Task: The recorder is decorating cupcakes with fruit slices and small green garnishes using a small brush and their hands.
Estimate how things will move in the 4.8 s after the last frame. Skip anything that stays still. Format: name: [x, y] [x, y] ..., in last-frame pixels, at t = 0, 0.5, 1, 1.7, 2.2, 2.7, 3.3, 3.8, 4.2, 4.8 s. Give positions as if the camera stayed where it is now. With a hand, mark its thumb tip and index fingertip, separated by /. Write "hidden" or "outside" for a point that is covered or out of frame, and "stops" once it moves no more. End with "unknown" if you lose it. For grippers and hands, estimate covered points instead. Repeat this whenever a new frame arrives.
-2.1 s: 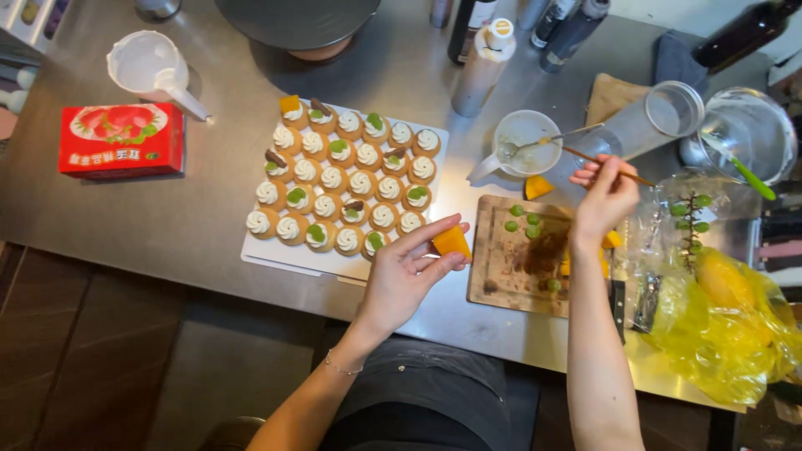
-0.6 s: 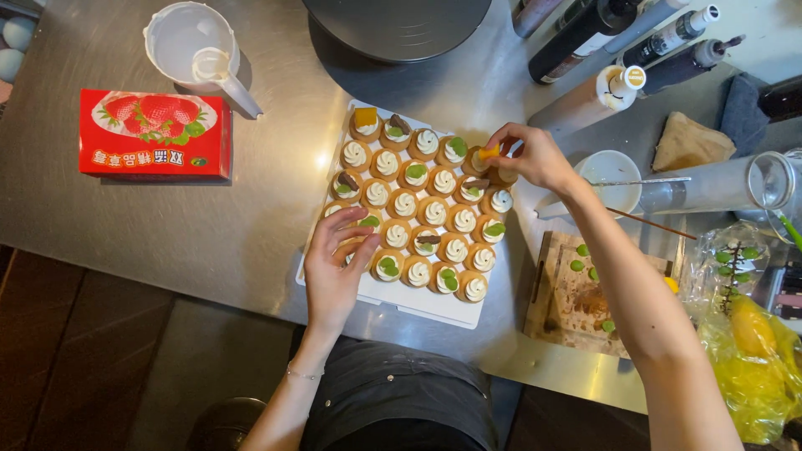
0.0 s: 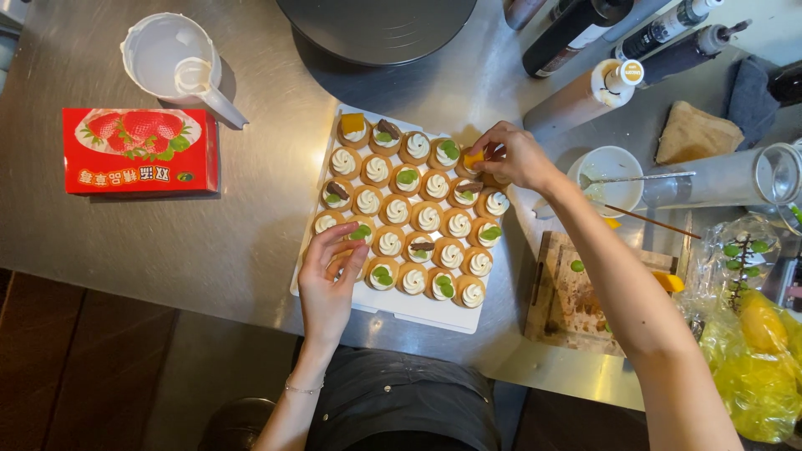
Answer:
thin wooden brush: [647, 219] [647, 219] [647, 219] [647, 219] [647, 219] [647, 219] [718, 228] outside outside [651, 234]
small mango cube: hidden hidden hidden hidden [636, 251] [670, 276] [623, 294] [657, 314] [667, 330] [578, 327]
left hand: [366, 251]/[351, 226] [364, 254]/[354, 231] [467, 261]/[472, 247] [574, 321]/[575, 309] [612, 308]/[612, 291] [677, 290]/[674, 264] [627, 310]/[622, 279] [661, 334]/[656, 299] [671, 345]/[670, 312] [570, 324]/[577, 305]
right hand: [479, 168]/[476, 152] [486, 163]/[491, 132] [723, 336]/[723, 328] [640, 260]/[643, 253] [632, 253]/[632, 244] [676, 283]/[668, 264] [741, 225]/[710, 221] outside outside [626, 220]/[633, 229]

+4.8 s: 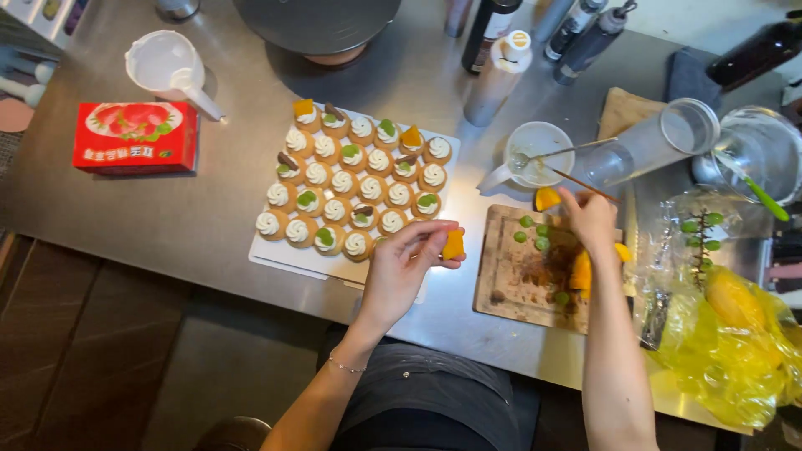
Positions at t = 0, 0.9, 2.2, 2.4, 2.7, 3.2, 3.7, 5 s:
thin wooden brush: [576, 180] [576, 180] [576, 180] [576, 180] [576, 180] [576, 180] [576, 180] [626, 202]
small mango cube: [452, 244] [300, 194] [325, 145] stops
mango piece: hidden hidden [630, 248] [630, 248] [630, 248] [622, 247] [630, 254] [501, 236]
left hand: [442, 239]/[454, 227] [298, 229]/[296, 180] [240, 191]/[243, 171] [299, 190]/[301, 171] [414, 236]/[418, 214] [458, 265]/[453, 242] [499, 270]/[494, 247] [483, 230]/[505, 223]
right hand: [564, 192]/[577, 204] [309, 204]/[305, 188] [455, 195]/[464, 182] [608, 292]/[622, 289] [636, 262]/[653, 249] [618, 253]/[627, 241] [624, 256]/[621, 246] [658, 209]/[637, 206]

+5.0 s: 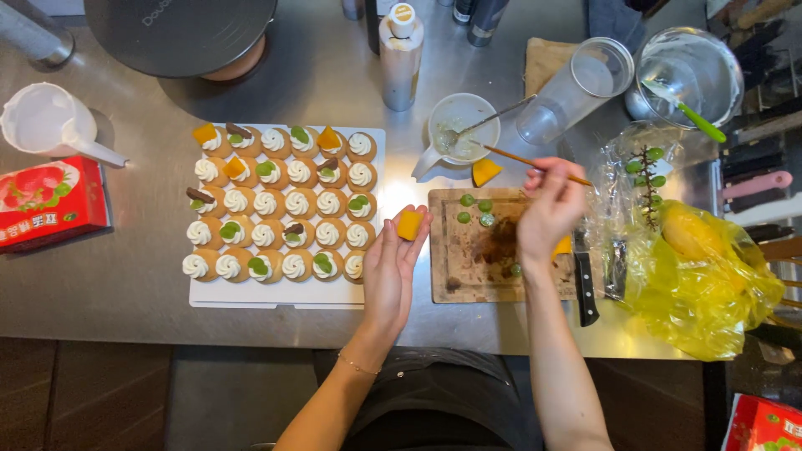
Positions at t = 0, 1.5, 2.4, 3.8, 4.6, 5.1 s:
thin wooden brush: [529, 163] [494, 251] [490, 158] [499, 162] stops
mango piece: [410, 224] [407, 210] [376, 222] [352, 173] [367, 172] [367, 172]
left hand: [386, 224]/[414, 210] [388, 213]/[404, 191] [365, 228]/[368, 208] [288, 220]/[283, 208] [364, 236]/[367, 223] [385, 256]/[383, 241]
right hand: [558, 164]/[541, 165] [521, 271]/[506, 256] [493, 162]/[506, 157] [358, 177]/[354, 166] [593, 218]/[595, 201] [572, 216]/[552, 205]

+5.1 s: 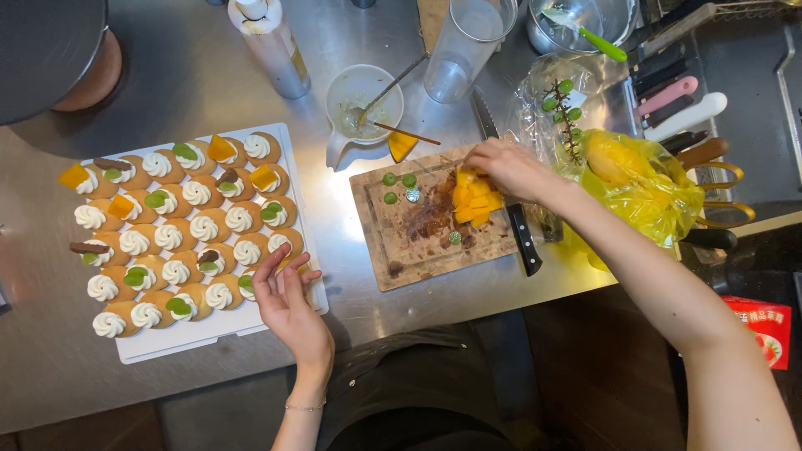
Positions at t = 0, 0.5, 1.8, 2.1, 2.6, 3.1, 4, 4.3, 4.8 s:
thin wooden brush: [403, 132] [403, 132] [403, 132] [389, 130] [394, 108] [396, 193] [383, 218] [374, 240] [373, 227]
mango slice: hidden [478, 199] [390, 226] [337, 236] [310, 240] [317, 244] [294, 256] [285, 254] [226, 271]
left hand: [288, 269]/[284, 252] [315, 258]/[302, 240] [386, 237]/[387, 216] [340, 244]/[336, 224] [319, 249]/[310, 224] [331, 257]/[322, 224] [308, 271]/[294, 233] [295, 275]/[279, 231] [224, 287]/[220, 248]
right hand: [489, 173]/[467, 166] [477, 208]/[476, 184] [420, 212]/[412, 198] [408, 133]/[412, 125] [408, 96]/[400, 106] [410, 167]/[410, 187] [405, 194]/[406, 213] [432, 220]/[422, 218] [430, 189]/[412, 208]

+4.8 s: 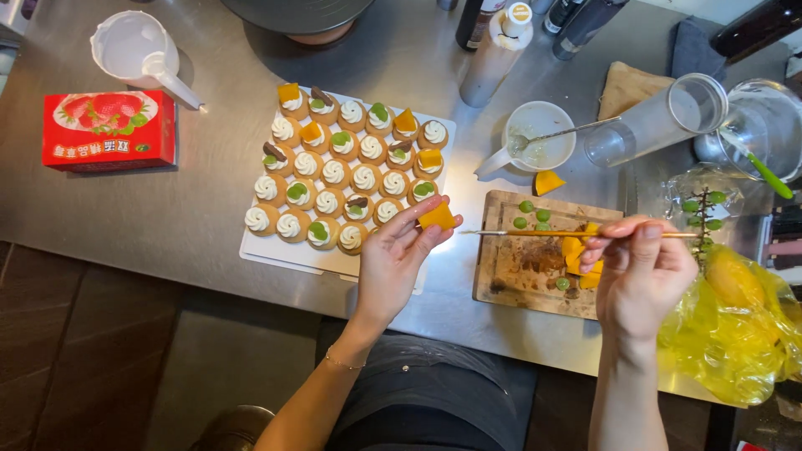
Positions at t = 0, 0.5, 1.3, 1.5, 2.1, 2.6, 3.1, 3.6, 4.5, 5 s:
thin wooden brush: [581, 234] [579, 172] stops
mango slice: [436, 218] [364, 245] [337, 189] [346, 164] [343, 170] stops
small mango wedge: hidden hidden hidden hidden hidden hidden [587, 247] [589, 243] [561, 217] [556, 212]
left hand: [435, 229]/[439, 198] [363, 252]/[369, 229] [308, 218]/[302, 180] [267, 209]/[257, 180] [250, 217]/[243, 193] [260, 218]/[253, 194] [410, 230]/[408, 203] [480, 266]/[475, 238] [555, 233]/[554, 220] [499, 223]/[501, 211]
right hand: [652, 224]/[613, 233] [578, 183]/[579, 191] [339, 200]/[339, 186] [345, 171]/[350, 160] [349, 177]/[349, 165] [543, 169]/[542, 164] [629, 271]/[646, 261] [584, 247]/[595, 237] [593, 250]/[609, 241] [549, 215]/[555, 200]

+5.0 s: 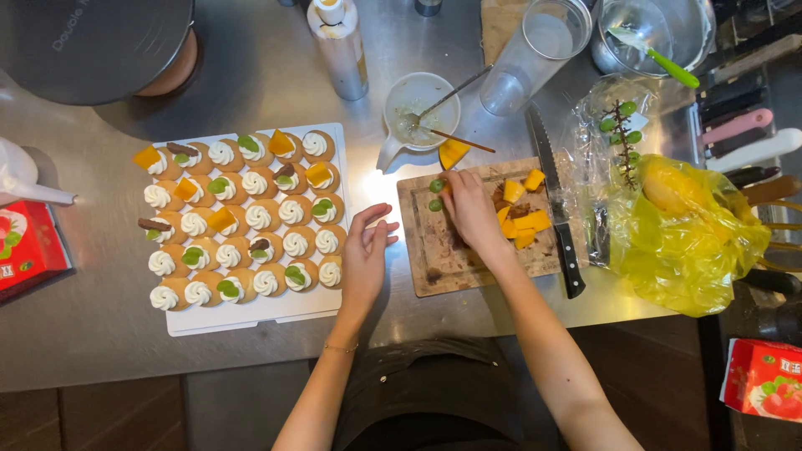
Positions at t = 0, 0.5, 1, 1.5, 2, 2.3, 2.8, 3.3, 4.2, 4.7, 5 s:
thin wooden brush: [459, 139] [459, 139] [459, 139] [459, 139] [458, 121] [439, 136] [427, 240] [411, 270] [418, 284] [436, 279] [510, 206]
small mango wedge: [450, 188] [449, 183] [451, 173] [434, 218] [387, 238] [377, 239] [367, 226] [364, 219] [352, 216] stops
left hand: [383, 223]/[386, 208] [388, 219]/[394, 202] [406, 213]/[406, 199] [423, 217]/[438, 211] [371, 233]/[392, 224] [355, 236]/[380, 223] [345, 225]/[376, 206] [338, 224]/[364, 201] [332, 216]/[353, 194] [339, 221]/[350, 196] [333, 222]/[353, 199]
right hand: [444, 193]/[444, 175] [447, 190]/[447, 175] [444, 182]/[446, 169] [433, 229]/[428, 209] [472, 116]/[465, 120] [449, 133]/[444, 136] [455, 236]/[442, 241] [427, 277]/[422, 273] [434, 308]/[434, 289] [467, 288]/[455, 278] [570, 219]/[540, 214]

